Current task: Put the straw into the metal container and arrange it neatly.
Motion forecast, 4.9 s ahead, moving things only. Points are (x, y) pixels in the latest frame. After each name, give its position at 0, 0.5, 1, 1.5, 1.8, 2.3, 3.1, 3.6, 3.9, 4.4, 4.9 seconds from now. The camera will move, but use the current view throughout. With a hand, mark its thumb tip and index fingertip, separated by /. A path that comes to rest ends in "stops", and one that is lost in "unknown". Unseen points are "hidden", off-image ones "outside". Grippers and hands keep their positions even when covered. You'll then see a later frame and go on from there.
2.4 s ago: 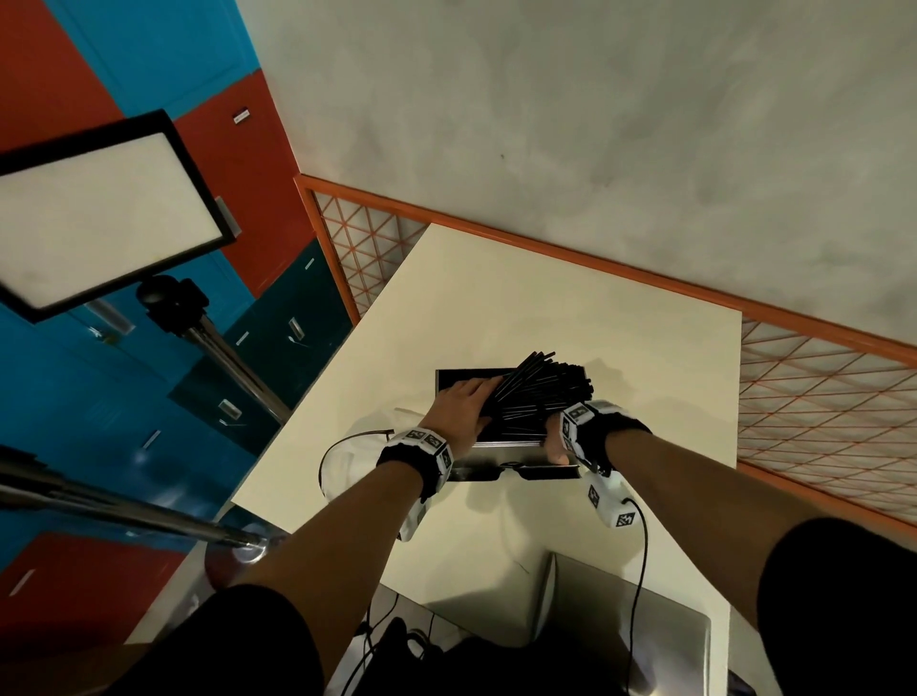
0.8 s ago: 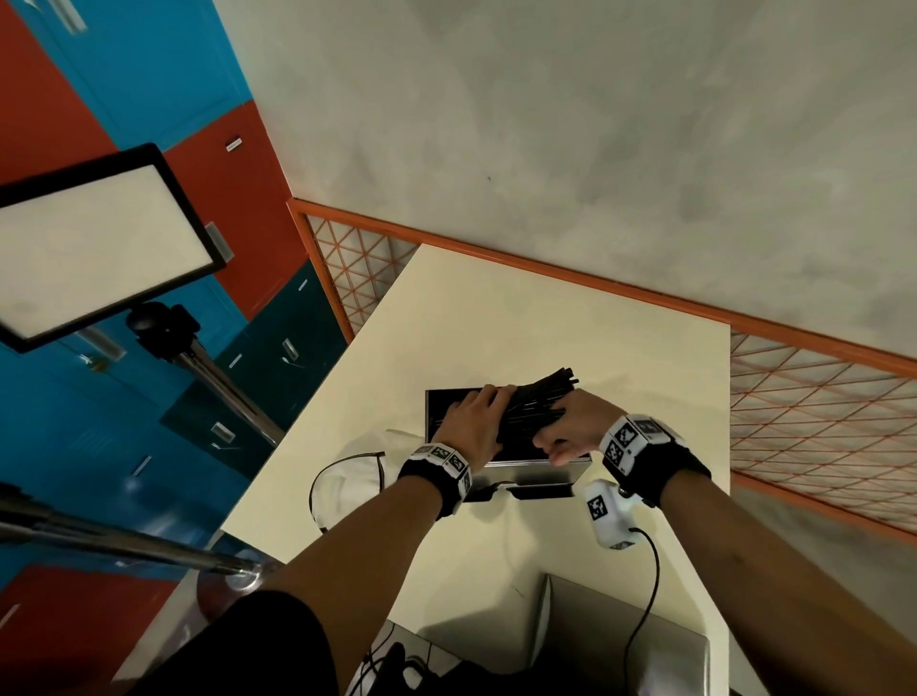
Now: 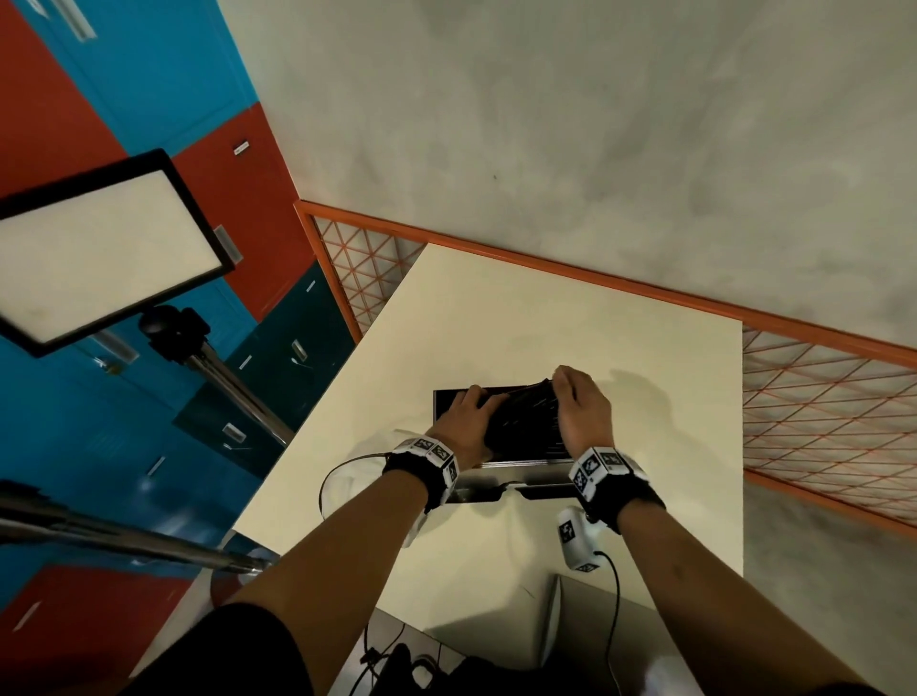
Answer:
right hand: (561, 375)/(556, 373) (569, 391)/(574, 381) (569, 386)/(575, 374) (565, 389)/(570, 376) (534, 449)/(521, 447) (520, 480)/(524, 468) (519, 496)/(530, 478) (529, 487)/(532, 457) (536, 489)/(534, 457) (548, 481)/(538, 461) (548, 480)/(548, 461)

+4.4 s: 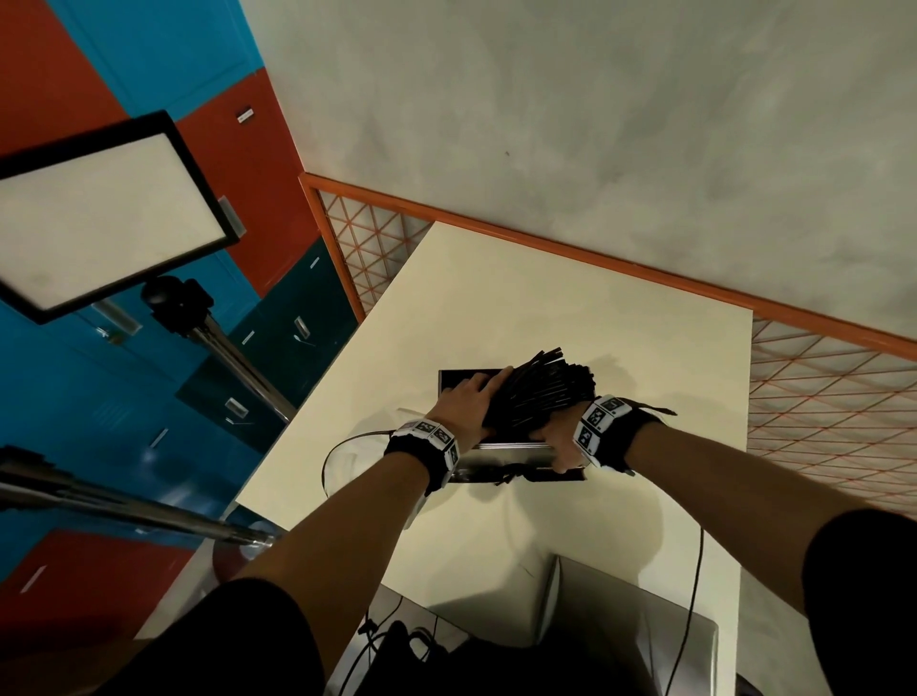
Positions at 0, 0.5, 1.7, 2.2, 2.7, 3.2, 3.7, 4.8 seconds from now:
left hand: (497, 433)/(506, 364) (496, 433)/(506, 366) (490, 421)/(511, 362) (530, 428)/(522, 369) (542, 427)/(530, 375) (521, 426)/(526, 379) (531, 435)/(545, 375) (498, 428)/(515, 370)
right hand: (552, 464)/(542, 444) (552, 463)/(552, 444) (564, 418)/(558, 407) (554, 430)/(544, 423) (563, 436)/(567, 433) (572, 416)/(584, 411) (568, 362)/(569, 358) (552, 415)/(544, 411)

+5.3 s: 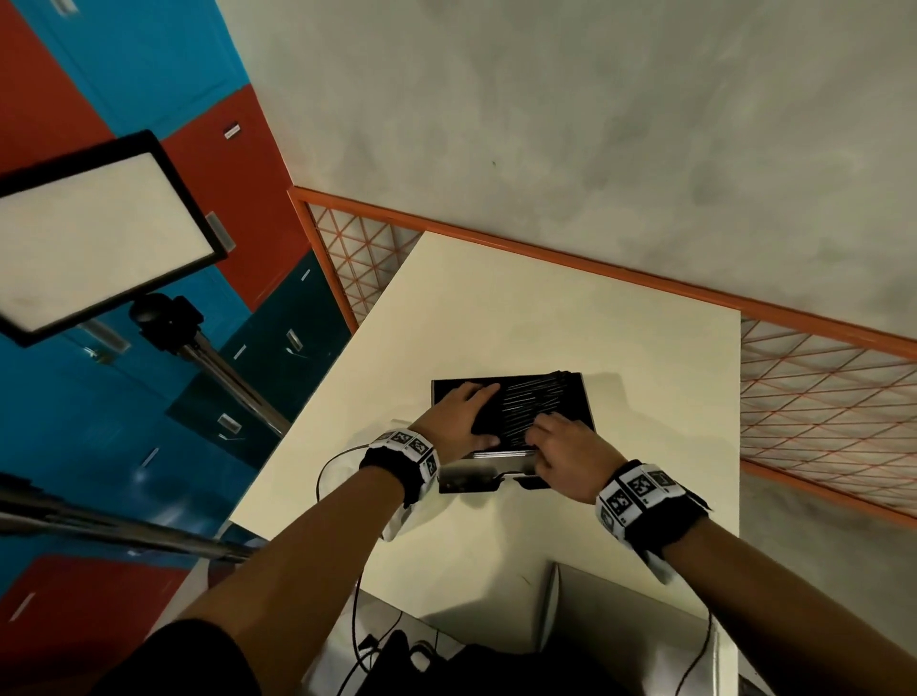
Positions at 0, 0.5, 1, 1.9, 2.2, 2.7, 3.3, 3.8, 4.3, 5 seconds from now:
left hand: (498, 438)/(495, 380) (496, 435)/(493, 381) (495, 435)/(489, 379) (494, 435)/(489, 380) (494, 434)/(489, 379) (493, 433)/(489, 380) (497, 434)/(493, 379) (522, 445)/(505, 381) (513, 437)/(521, 376) (499, 436)/(536, 372)
right hand: (534, 453)/(531, 449) (526, 478)/(528, 473) (522, 485)/(538, 471) (525, 486)/(525, 460) (534, 480)/(528, 455) (534, 476)/(529, 462) (534, 470)/(532, 440) (535, 428)/(521, 413) (554, 436)/(557, 430) (555, 386)/(555, 384)

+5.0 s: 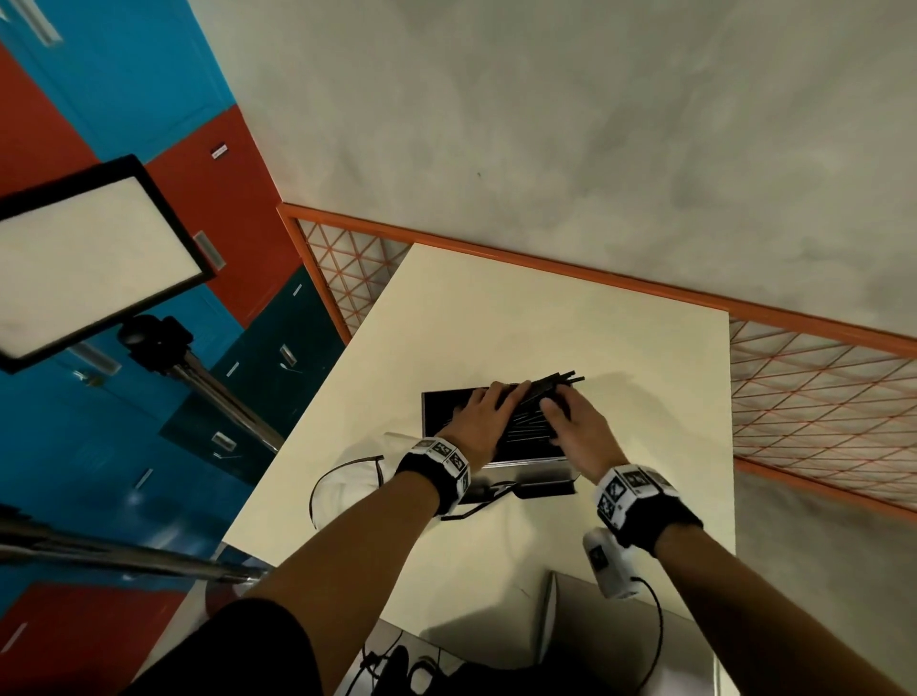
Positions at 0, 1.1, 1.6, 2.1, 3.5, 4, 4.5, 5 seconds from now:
single black straw: (480, 507) (480, 507) (480, 507) (480, 507) (453, 566) (470, 515) (511, 417) hidden
left hand: (491, 446)/(525, 381) (514, 450)/(501, 387) (525, 461)/(513, 403) (507, 466)/(504, 396) (505, 457)/(488, 383) (505, 435)/(495, 398) (478, 427)/(488, 418) (448, 442)/(474, 419)
right hand: (543, 395)/(544, 392) (550, 388)/(552, 374) (553, 382)/(561, 372) (513, 448)/(511, 450) (498, 534)/(504, 541) (507, 490)/(502, 487) (539, 402)/(535, 402) (570, 402)/(560, 407)

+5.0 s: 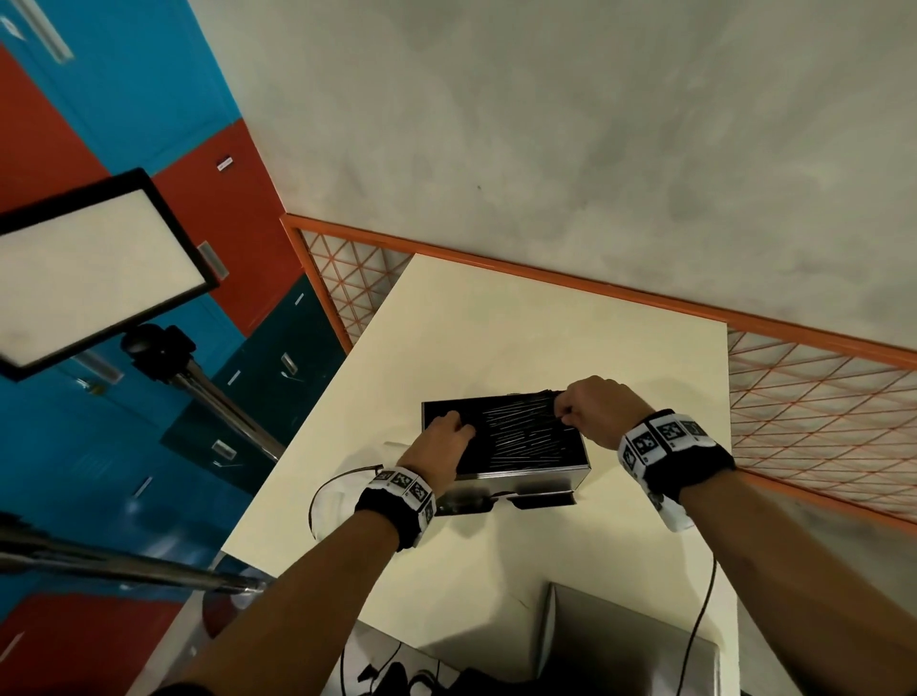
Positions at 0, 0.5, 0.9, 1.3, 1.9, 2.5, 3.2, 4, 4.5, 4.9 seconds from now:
bundle of black straws: (513, 433) (512, 431) (510, 438) (504, 454) (506, 460) (508, 467) stops
left hand: (448, 452)/(473, 429) (522, 466)/(491, 396) (522, 484)/(498, 411) (522, 502)/(504, 447) (520, 506)/(499, 450) (520, 510)/(500, 463) (519, 514)/(499, 464) (519, 514)/(497, 463) (521, 510)/(497, 436) (521, 501)/(502, 429)
right hand: (568, 413)/(559, 417) (536, 393)/(548, 374) (533, 427)/(538, 412) (513, 440)/(524, 438) (512, 441)/(515, 431) (508, 443)/(521, 422) (508, 454)/(520, 455) (520, 443)/(503, 426) (523, 448)/(510, 437) (522, 452)/(507, 432)

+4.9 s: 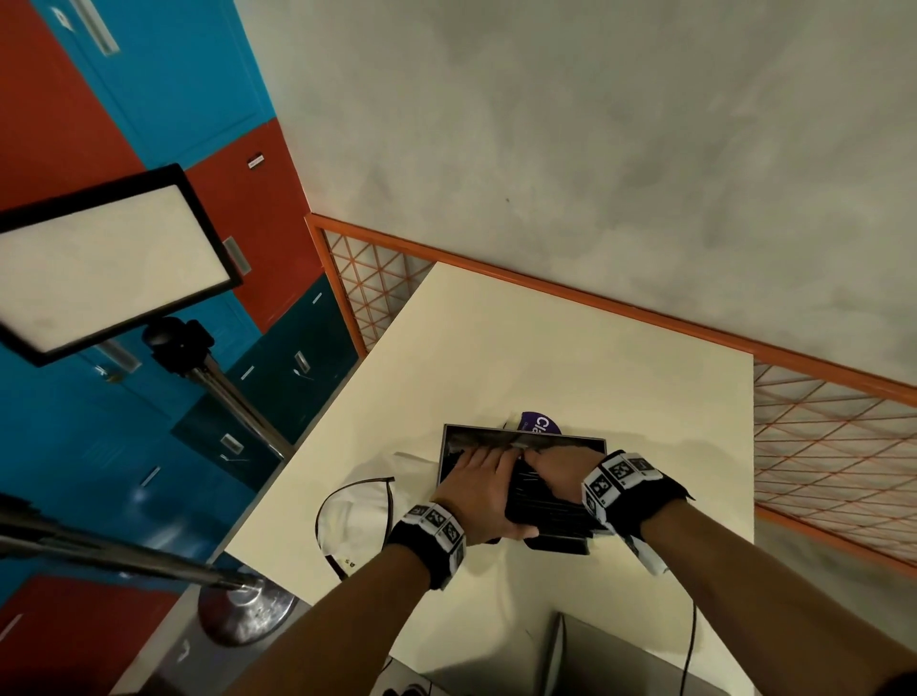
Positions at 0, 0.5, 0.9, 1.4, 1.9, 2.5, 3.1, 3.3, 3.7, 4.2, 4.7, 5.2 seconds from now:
bundle of black straws: (526, 492) (527, 503) (528, 512) (527, 502) (539, 474) (542, 470) (528, 466) (519, 463) (522, 462) (518, 460) (510, 469) (510, 486)
rectangular metal container: (523, 488) (520, 494) (521, 499) (522, 492) (526, 481) (524, 482) (517, 482) (508, 479) (505, 478) (507, 479) (510, 478) (513, 490)
left hand: (536, 529)/(519, 451) (534, 545)/(515, 473) (536, 554)/(513, 484) (535, 543)/(516, 462) (539, 509)/(524, 452) (492, 482)/(537, 436) (491, 487)/(499, 437) (483, 486)/(487, 438) (480, 484)/(511, 427) (508, 474)/(515, 424) (527, 512)/(502, 436) (527, 540)/(505, 483)
right hand: (539, 476)/(524, 454) (518, 472)/(523, 479) (526, 479)/(526, 492) (513, 462)/(524, 475) (539, 420)/(544, 457) (606, 415)/(586, 419) (574, 422)/(577, 408) (563, 415)/(563, 402) (574, 418)/(559, 411) (541, 440)/(537, 429) (515, 472)/(522, 462) (513, 488)/(513, 475)

